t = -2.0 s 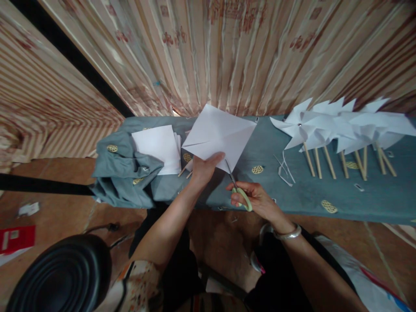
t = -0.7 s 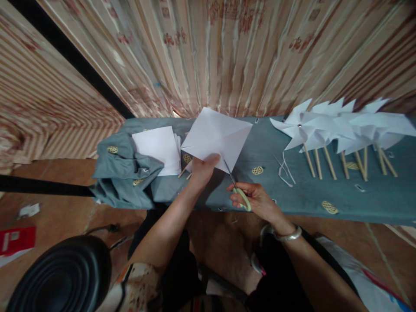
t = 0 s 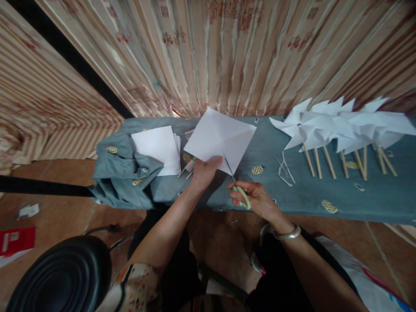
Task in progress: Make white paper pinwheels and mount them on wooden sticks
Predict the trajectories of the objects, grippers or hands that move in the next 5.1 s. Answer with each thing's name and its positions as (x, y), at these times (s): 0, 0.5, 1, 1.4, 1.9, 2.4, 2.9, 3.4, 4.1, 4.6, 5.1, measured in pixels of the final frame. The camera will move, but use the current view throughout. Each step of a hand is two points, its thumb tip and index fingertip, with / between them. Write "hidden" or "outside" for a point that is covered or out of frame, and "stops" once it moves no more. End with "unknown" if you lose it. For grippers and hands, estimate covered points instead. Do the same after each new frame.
white square paper with diagonal slits: (220, 141) (224, 143) (225, 144) (227, 146) (230, 148) (229, 147) (230, 147) (229, 147) (239, 166) (245, 180) (248, 154)
scissors with light green handles: (235, 185) (236, 185) (237, 184) (238, 184) (239, 183) (239, 182) (239, 183) (239, 185) (296, 168) (284, 170) (285, 164)
left hand: (222, 158)/(216, 151) (225, 161)/(218, 155) (226, 161)/(219, 156) (227, 163)/(222, 157) (230, 165)/(224, 160) (230, 165)/(224, 160) (231, 166)/(224, 162) (229, 165)/(222, 159) (232, 182)/(229, 170) (237, 189)/(234, 183) (229, 166)/(234, 166)
right hand: (228, 198)/(229, 193) (228, 197)/(230, 192) (228, 196)/(229, 191) (228, 195)/(228, 190) (229, 192)/(228, 189) (229, 193)/(229, 189) (228, 193)/(230, 190) (230, 194)/(229, 193) (287, 171)/(278, 169) (266, 178)/(267, 172) (265, 166)/(268, 164)

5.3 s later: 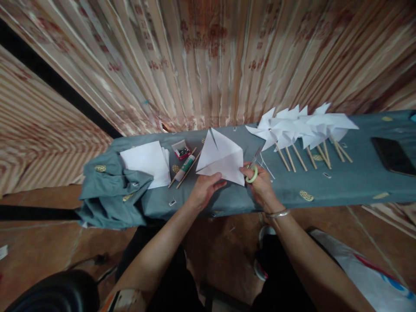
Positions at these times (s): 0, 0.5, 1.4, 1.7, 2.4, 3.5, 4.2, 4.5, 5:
white square paper with diagonal slits: (222, 158) (212, 157) (202, 148) (204, 149) (205, 150) stops
scissors with light green handles: (253, 165) (242, 168) (228, 190) stops
left hand: (223, 173)/(222, 173) (217, 170)/(210, 161) (209, 165)/(200, 152) (210, 166)/(201, 153) (210, 167)/(204, 156) (210, 168)/(203, 156) (209, 167)/(202, 156) (211, 169)/(205, 159) (212, 170)/(205, 160)
right hand: (238, 167)/(242, 166) (228, 171)/(232, 171) (225, 196)/(221, 200) (224, 196)/(221, 200) (224, 197)/(221, 201) (223, 201)/(222, 202) stops

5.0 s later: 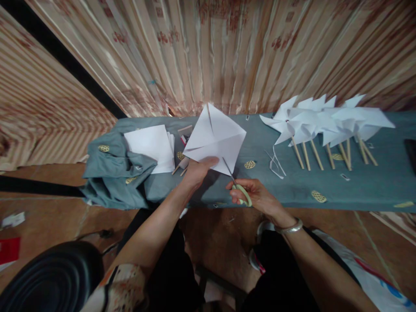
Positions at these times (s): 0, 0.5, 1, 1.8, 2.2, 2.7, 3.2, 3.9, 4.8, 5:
white square paper with diagonal slits: (215, 140) (218, 144) (217, 144) (219, 146) (221, 147) (222, 148) (221, 147) (210, 137) (234, 162) (234, 154)
scissors with light green handles: (235, 183) (235, 182) (234, 182) (235, 182) (236, 182) (236, 182) (236, 181) (236, 185) (272, 155) (273, 155)
left hand: (219, 159)/(212, 148) (221, 162)/(215, 149) (221, 162)/(215, 150) (222, 165)/(218, 152) (224, 167)/(221, 155) (224, 167)/(220, 154) (224, 167)/(221, 154) (215, 156)/(206, 139) (225, 171)/(225, 163) (214, 150)/(225, 153)
right hand: (227, 194)/(227, 192) (228, 192)/(228, 193) (227, 191)/(228, 191) (227, 191)/(227, 192) (227, 189)/(230, 193) (227, 189)/(230, 194) (226, 190)/(231, 195) (235, 192)/(230, 196) (256, 165)/(258, 160) (254, 162)/(258, 158)

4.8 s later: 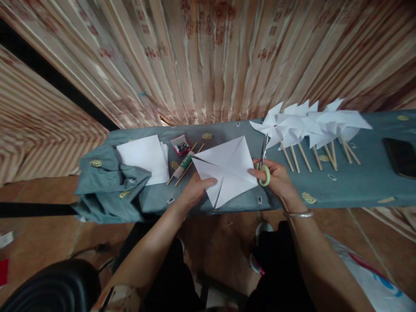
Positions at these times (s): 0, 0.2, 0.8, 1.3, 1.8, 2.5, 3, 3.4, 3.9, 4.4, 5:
white square paper with diagonal slits: (227, 171) (226, 164) (217, 151) (206, 143) (201, 140) (195, 140) (206, 145) stops
scissors with light green handles: (262, 162) (263, 162) (242, 163) (237, 164) (230, 183) stops
left hand: (218, 181)/(218, 172) (205, 162)/(217, 162) (222, 165)/(217, 161) (211, 151)/(202, 145) (209, 149)/(197, 141) (202, 149)/(191, 141) (211, 156)/(201, 148) (211, 158)/(201, 151) stops
right hand: (247, 173)/(250, 167) (246, 170)/(249, 165) (228, 167)/(233, 164) (229, 169)/(229, 171) (224, 190)/(222, 191) (224, 192)/(222, 193) (223, 194)/(222, 195) stops

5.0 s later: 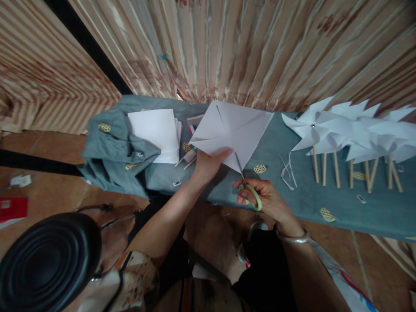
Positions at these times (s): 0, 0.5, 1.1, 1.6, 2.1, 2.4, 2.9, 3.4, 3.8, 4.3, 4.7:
white square paper with diagonal slits: (229, 133) (229, 133) (233, 137) (232, 137) (237, 138) (242, 143) (243, 155) (247, 157) (252, 155) (257, 158) (260, 159)
scissors with light green handles: (244, 183) (244, 182) (245, 183) (246, 183) (251, 189) (250, 190) (249, 203) (253, 206) (257, 205) (262, 204) (266, 204)
left hand: (231, 149)/(222, 138) (231, 149)/(222, 138) (235, 153)/(226, 144) (238, 154)/(227, 142) (245, 159)/(234, 144) (248, 163)/(238, 154) (247, 174)/(238, 166) (249, 177)/(241, 170) (254, 177)/(245, 170) (259, 178)/(252, 170) (262, 179)/(254, 173)
right hand: (236, 192)/(234, 191) (235, 193)/(235, 192) (236, 192)/(235, 190) (237, 192)/(236, 192) (241, 197)/(239, 196) (241, 200)/(237, 198) (241, 212)/(236, 209) (244, 216)/(240, 210) (248, 214)/(244, 208) (253, 212)/(247, 207) (256, 210)/(250, 208)

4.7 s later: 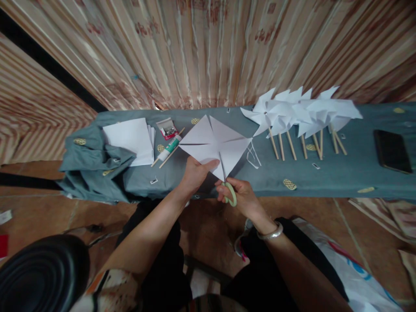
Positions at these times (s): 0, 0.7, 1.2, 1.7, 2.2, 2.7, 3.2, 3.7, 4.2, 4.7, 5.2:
white square paper with diagonal slits: (215, 145) (219, 146) (218, 146) (218, 147) (216, 146) (214, 146) (200, 136) (210, 155) (208, 158) stops
scissors with light green handles: (226, 181) (227, 180) (227, 180) (226, 180) (224, 179) (223, 180) (244, 176) (254, 154) (253, 153) (250, 152) (254, 151)
green and white glue stick: (169, 149) (169, 149) (169, 149) (169, 149) (169, 149) (169, 149) (169, 149) (169, 149) (169, 149) (168, 146) (189, 151)
left hand: (219, 161)/(215, 158) (222, 163)/(216, 161) (221, 163)/(217, 162) (221, 164)/(216, 162) (220, 163)/(216, 160) (218, 163)/(214, 161) (206, 154)/(200, 149) (213, 168)/(209, 162) (188, 160)/(185, 148) (167, 155)/(166, 152) (186, 160)/(186, 156)
right hand: (214, 186)/(216, 189) (216, 185)/(220, 191) (215, 185)/(222, 193) (214, 186)/(221, 193) (212, 185)/(221, 195) (213, 185)/(218, 193) (236, 180)/(243, 171) (255, 162)/(261, 156) (255, 155)/(259, 153) (248, 154)/(250, 151) (226, 159)/(225, 155)

